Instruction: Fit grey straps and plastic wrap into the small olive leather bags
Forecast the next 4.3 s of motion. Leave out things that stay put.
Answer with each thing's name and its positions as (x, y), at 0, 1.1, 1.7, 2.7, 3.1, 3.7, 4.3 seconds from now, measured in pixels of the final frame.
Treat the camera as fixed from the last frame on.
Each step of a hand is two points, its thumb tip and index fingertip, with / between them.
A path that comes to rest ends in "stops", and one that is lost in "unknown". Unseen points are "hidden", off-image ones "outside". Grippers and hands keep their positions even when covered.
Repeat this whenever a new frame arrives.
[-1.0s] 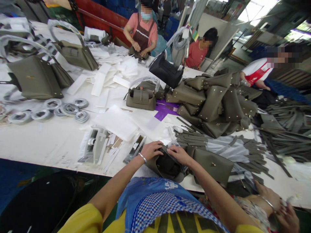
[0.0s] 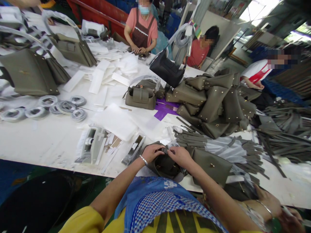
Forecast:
small olive leather bag with wrapped strap: (167, 164) (167, 165) (166, 164) (175, 163) (182, 140) (191, 160) (188, 168)
left hand: (164, 153)/(165, 148) (160, 149)/(163, 145) (130, 144)/(129, 144) (169, 152)/(169, 151) (171, 157)/(170, 155) (191, 168)/(189, 167) (186, 166)/(182, 168)
right hand: (168, 150)/(170, 155) (164, 156)/(164, 148) (169, 155)/(167, 152) (197, 145)/(193, 140) (207, 137)/(205, 128) (200, 142)/(190, 143) (203, 158)/(190, 156)

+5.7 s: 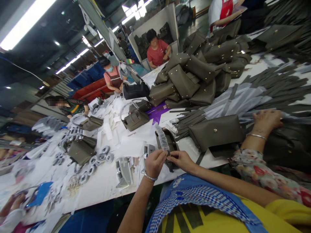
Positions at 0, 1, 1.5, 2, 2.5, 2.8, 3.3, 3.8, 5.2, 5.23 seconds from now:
left hand: (165, 155)/(166, 152) (160, 157)/(163, 153) (157, 155)/(159, 153) (160, 158)/(164, 157) (164, 167)/(168, 165) (170, 164)/(169, 158) (166, 157)/(162, 158) (168, 159)/(164, 160) (163, 162)/(167, 159) (163, 161)/(167, 159)
right hand: (168, 157)/(167, 160) (166, 159)/(163, 159) (164, 157)/(161, 155) (165, 155)/(163, 154) (171, 161)/(169, 155) (170, 171)/(173, 168) (173, 159)/(172, 158) (173, 158)/(174, 156) (167, 169)/(165, 167) (167, 169)/(165, 166)

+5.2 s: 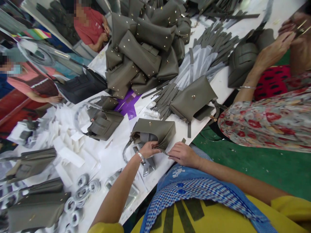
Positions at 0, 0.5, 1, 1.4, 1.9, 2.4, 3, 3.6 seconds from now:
small olive leather bag with wrapped strap: (154, 133) (153, 135) (152, 136) (149, 138) (155, 137) (173, 122) (170, 123) (167, 123)
left hand: (163, 153)/(164, 147) (162, 152)/(163, 150) (158, 149)/(159, 138) (161, 137)/(164, 130) (140, 145)/(135, 137) (143, 128)/(142, 121) (147, 114)/(147, 111) (140, 107)/(143, 109)
right hand: (170, 158)/(167, 156) (171, 153)/(169, 150) (170, 147)/(168, 148) (162, 154)/(159, 143) (158, 138)/(159, 134) (153, 110)/(155, 109) (153, 124)/(151, 122) (166, 121)/(168, 118)

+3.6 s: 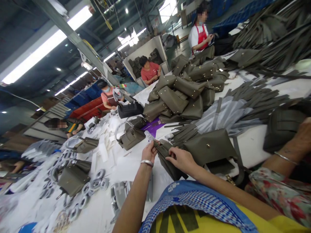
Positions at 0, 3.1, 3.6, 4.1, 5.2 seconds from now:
small olive leather bag with gold buckle: (212, 152) (212, 152) (212, 152) (209, 150) (174, 168)
left hand: (154, 140)/(156, 141) (158, 162)/(159, 160) (164, 180)/(164, 177) (174, 170)/(175, 166) (156, 169)/(157, 163)
right hand: (168, 159)/(171, 157) (191, 136)/(188, 136) (197, 120)/(196, 121) (223, 133)/(230, 128) (160, 190)/(157, 190)

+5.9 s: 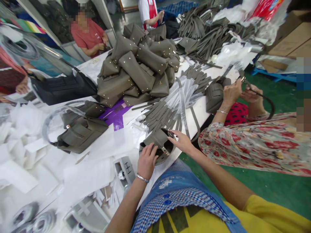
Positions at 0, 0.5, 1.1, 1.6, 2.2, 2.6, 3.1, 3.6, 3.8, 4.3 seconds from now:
grey strap in plastic wrap: (183, 111) (183, 111) (183, 111) (183, 111) (183, 111) (184, 112) (182, 105) (161, 136) (152, 147) (137, 143)
left hand: (156, 156)/(158, 147) (152, 151)/(156, 135) (151, 156)/(155, 147) (132, 151)/(129, 147) (159, 151)/(160, 139) (160, 146)/(161, 139) (177, 118)/(172, 115) (149, 156)/(146, 156) (127, 177)/(127, 176) (105, 162)/(108, 158)
right hand: (170, 138)/(169, 131) (175, 140)/(172, 131) (166, 145)/(157, 141) (166, 149)/(157, 146) (180, 127)/(177, 123) (184, 118)/(186, 115) (182, 110)/(178, 113) (177, 108)/(175, 107) (174, 111)/(171, 111) (175, 114)/(170, 114)

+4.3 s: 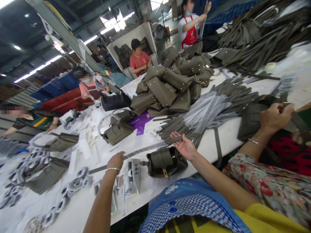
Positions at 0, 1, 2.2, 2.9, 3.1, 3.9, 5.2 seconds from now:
small olive leather bag with gold buckle: (166, 162) (166, 162) (168, 164) (169, 165) (169, 165) (169, 165) (178, 168)
grey strap in plastic wrap: (142, 151) (163, 150) (162, 155) (164, 154) (165, 154) (166, 155) hidden
left hand: (120, 157)/(123, 155) (157, 156)/(161, 148) (159, 158)/(159, 156) (167, 152)/(166, 157) (166, 152)/(166, 154) (168, 150)/(171, 158) unknown
right hand: (182, 133)/(176, 133) (180, 146)/(178, 141) (186, 146)/(182, 145) (184, 145)/(179, 146) (185, 145)/(181, 146) (185, 147)/(184, 150) (189, 148)/(187, 145)

